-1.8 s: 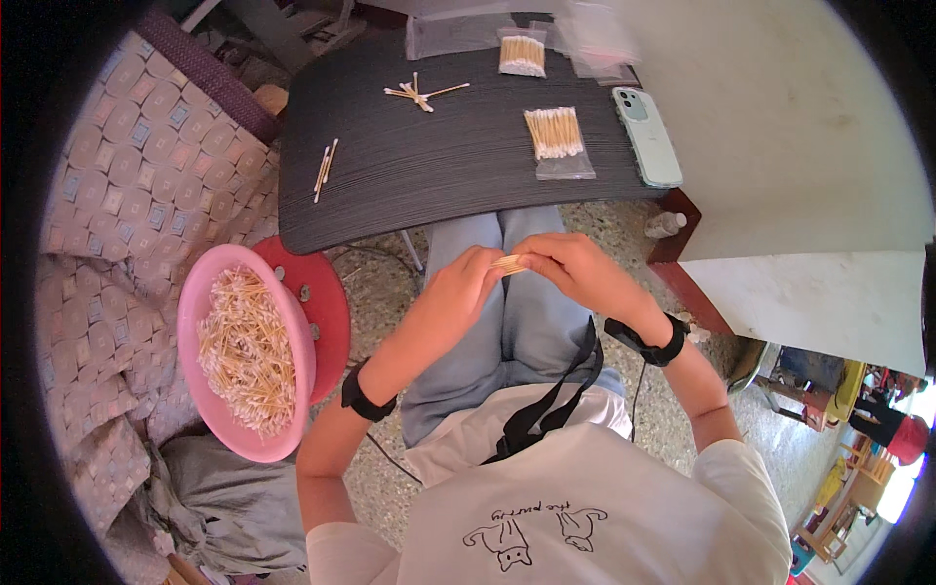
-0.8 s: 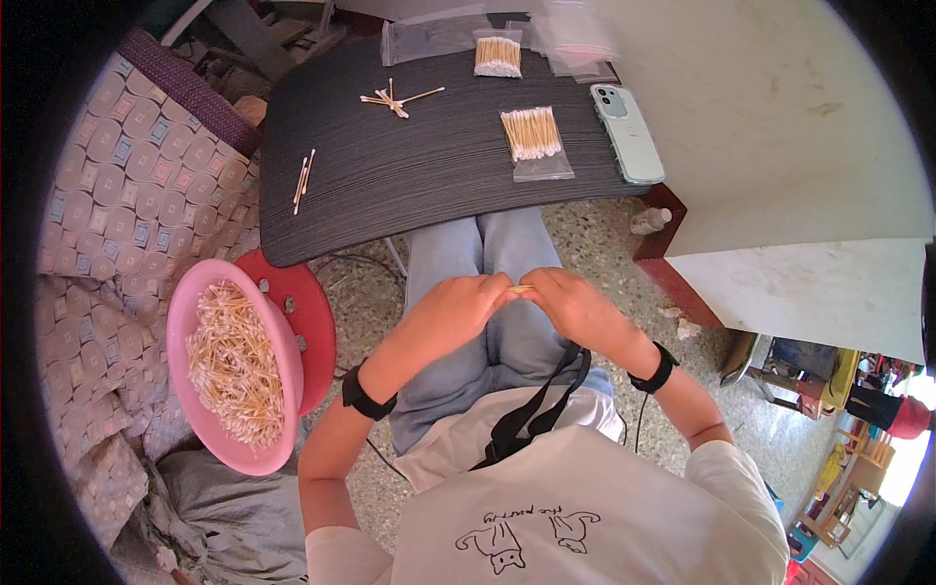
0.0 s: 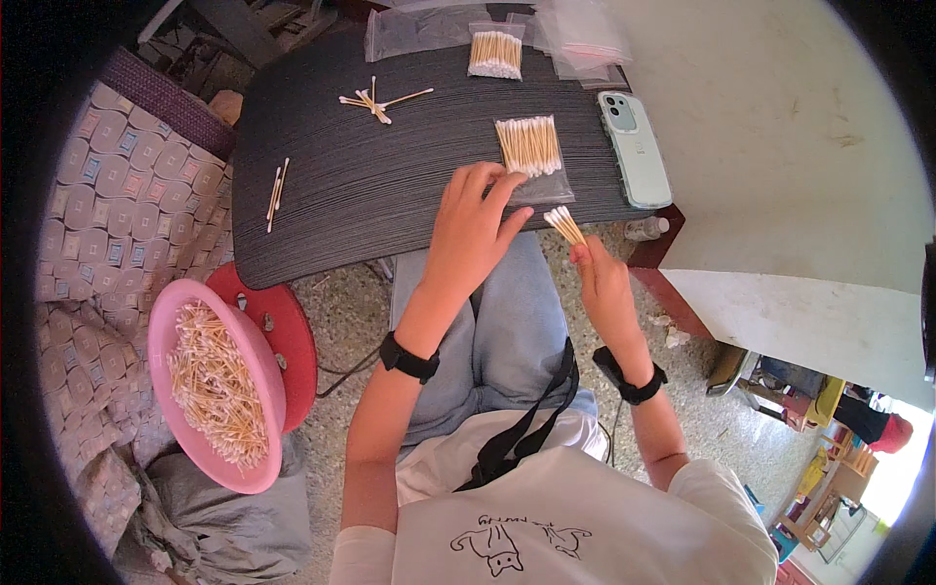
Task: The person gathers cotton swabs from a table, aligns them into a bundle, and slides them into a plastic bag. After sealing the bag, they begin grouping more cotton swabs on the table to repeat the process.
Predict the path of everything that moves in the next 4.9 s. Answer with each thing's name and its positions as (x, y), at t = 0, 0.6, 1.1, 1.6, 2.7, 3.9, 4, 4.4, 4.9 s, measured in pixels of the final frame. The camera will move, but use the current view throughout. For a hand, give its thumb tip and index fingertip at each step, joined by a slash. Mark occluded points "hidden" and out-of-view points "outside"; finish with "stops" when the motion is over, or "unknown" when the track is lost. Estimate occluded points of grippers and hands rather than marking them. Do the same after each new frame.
clear zip bag of cotton swabs: (531, 154) (532, 160) (529, 179) stops
left hand: (527, 204)/(521, 186) (523, 207)/(519, 199) (547, 227)/(539, 219) (549, 228)/(544, 226) (551, 231)/(552, 220) (551, 229)/(548, 227) (550, 228)/(548, 227) (549, 229)/(546, 226) (550, 231)/(551, 212)
right hand: (575, 250)/(577, 257) (566, 249)/(561, 258) (567, 249)/(562, 259) (567, 238)/(561, 251) (567, 228)/(571, 224) (560, 219)/(562, 182) (558, 219)/(561, 180) (561, 215)/(563, 184) (566, 212)/(575, 185)

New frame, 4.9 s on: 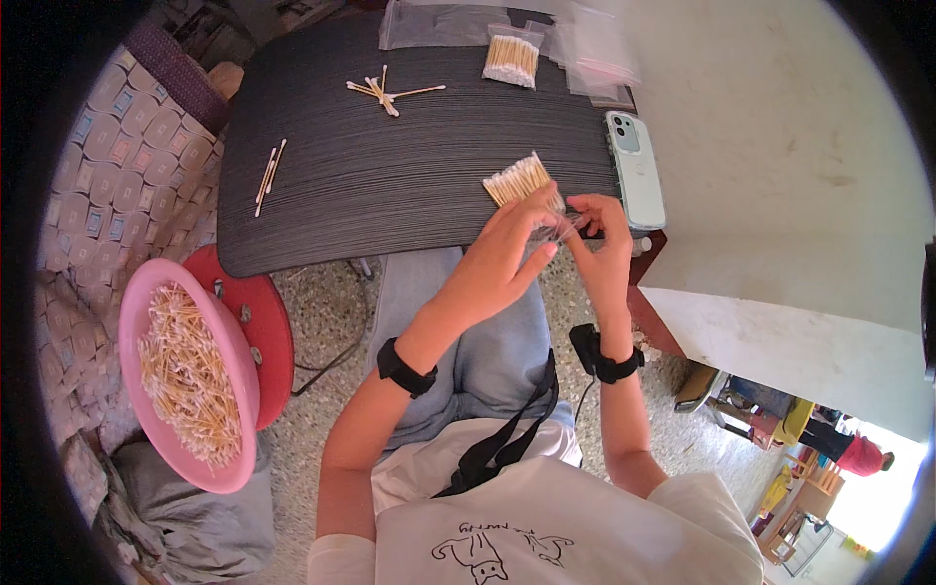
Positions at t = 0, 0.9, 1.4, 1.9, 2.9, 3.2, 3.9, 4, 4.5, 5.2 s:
clear zip bag of cotton swabs: (526, 189) (530, 202) stops
left hand: (545, 243)/(547, 224) (525, 214)/(528, 173) (527, 213)/(525, 173) (524, 210)/(531, 176) (521, 209)/(529, 175) (519, 209)/(528, 173) (525, 210)/(521, 178) (532, 213)/(523, 178) (535, 217)/(525, 179) (535, 220)/(532, 178)
right hand: (559, 225)/(571, 200) (546, 226)/(554, 208) (545, 219)/(558, 209) (546, 231)/(550, 215) (550, 225)/(554, 213) (555, 232)/(555, 214) (542, 233)/(547, 215) (547, 230)/(550, 214) (545, 229)/(555, 218) (555, 239)/(553, 218)

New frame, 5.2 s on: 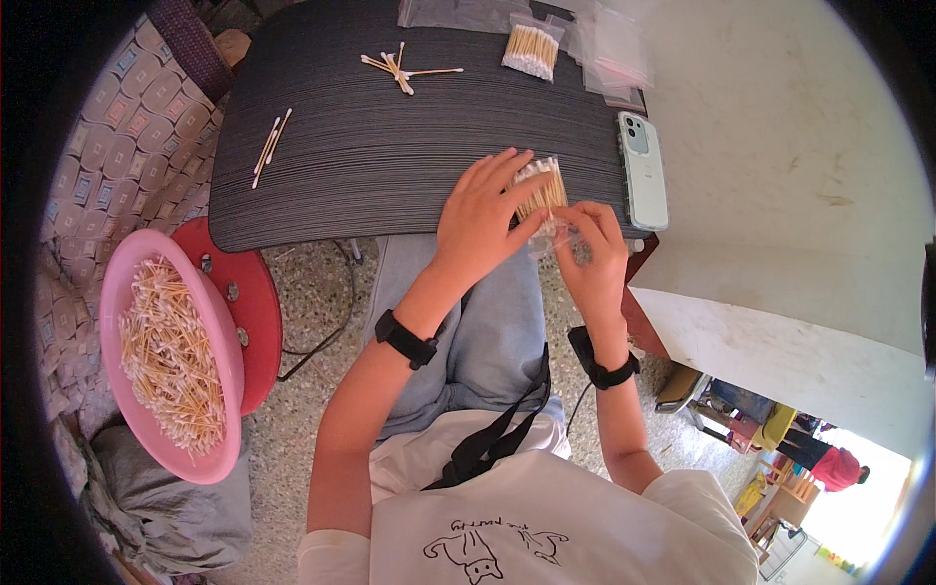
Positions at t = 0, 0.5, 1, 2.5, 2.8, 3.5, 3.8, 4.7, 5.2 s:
right hand: (561, 233)/(562, 212) (561, 229)/(571, 219) (550, 232)/(561, 222) (560, 221)/(568, 208) (565, 221)/(571, 201) (555, 208)/(564, 201) (552, 199)/(565, 198) (547, 208)/(549, 190) (557, 214)/(554, 203)

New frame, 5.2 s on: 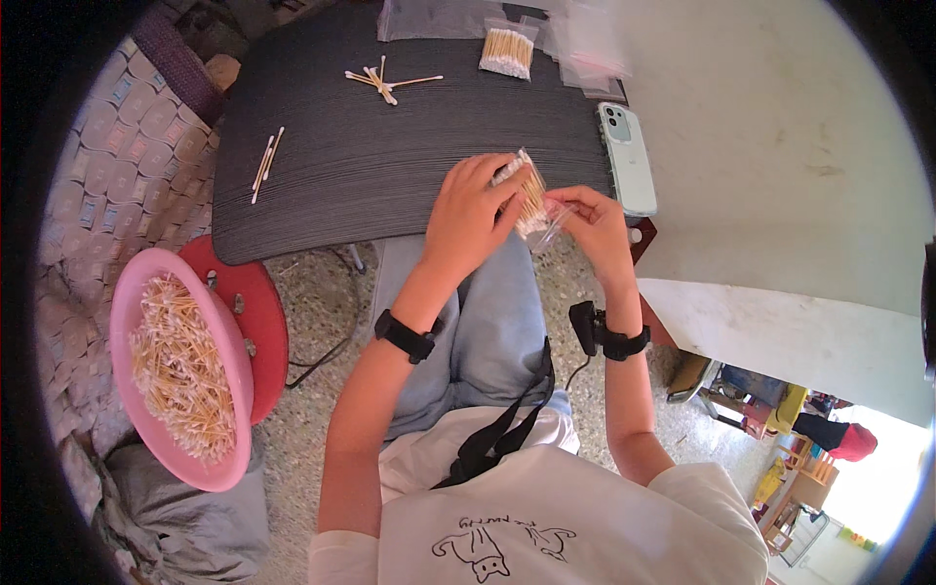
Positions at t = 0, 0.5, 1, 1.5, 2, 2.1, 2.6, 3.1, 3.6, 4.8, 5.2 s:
clear zip bag of cotton swabs: (529, 199) (522, 208) (506, 212) (478, 181) (481, 188) (482, 189) (482, 186) (470, 193) (472, 197) (481, 171) (482, 207)
left hand: (521, 197)/(529, 169) (532, 260)/(533, 174) (503, 234)/(497, 208) (483, 168)/(489, 152) (482, 166)/(500, 148) (481, 167)/(501, 149) (465, 158)/(490, 157) (475, 177)/(494, 143) (469, 178)/(470, 152) (474, 169)/(447, 119) (481, 182)/(471, 163)
right hand: (547, 208)/(544, 198) (546, 233)/(546, 204) (513, 235)/(519, 205) (498, 172)/(491, 167) (496, 169)/(484, 163) (497, 172)/(484, 165) (503, 159)/(479, 164) (478, 184)/(464, 169) (509, 178)/(507, 160) (482, 177)/(501, 141) (490, 199)/(497, 168)

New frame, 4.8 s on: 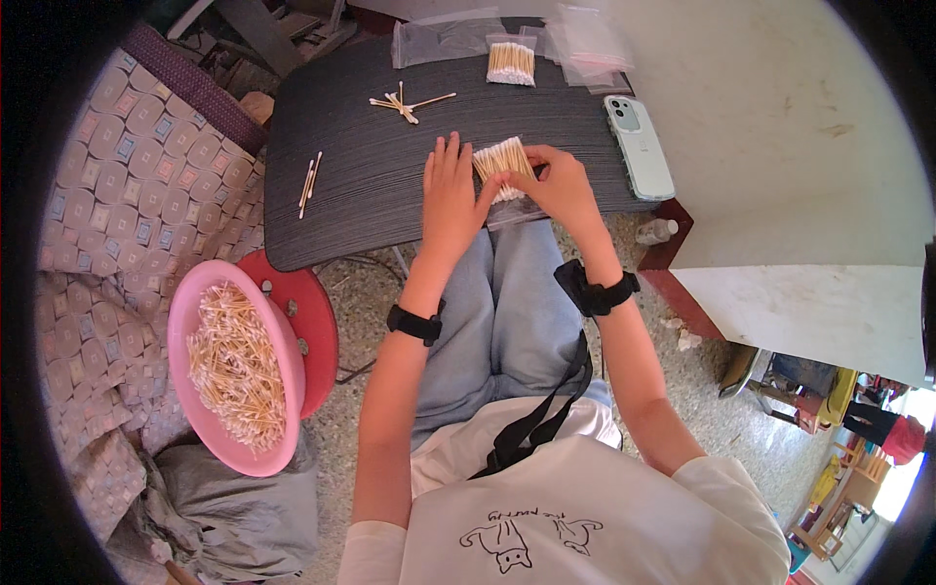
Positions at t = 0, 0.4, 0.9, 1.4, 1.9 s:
clear zip bag of cotton swabs: (505, 175) (507, 207) (518, 209) (518, 209) (523, 169)
left hand: (498, 175)/(467, 132) (501, 184)/(493, 169) (514, 233)/(513, 216) (519, 225)/(518, 210) (512, 161)/(510, 158)
right hand: (506, 181)/(522, 147) (512, 199)/(517, 171) (531, 195)/(529, 176) (522, 212)/(518, 207) (522, 163)/(513, 154)

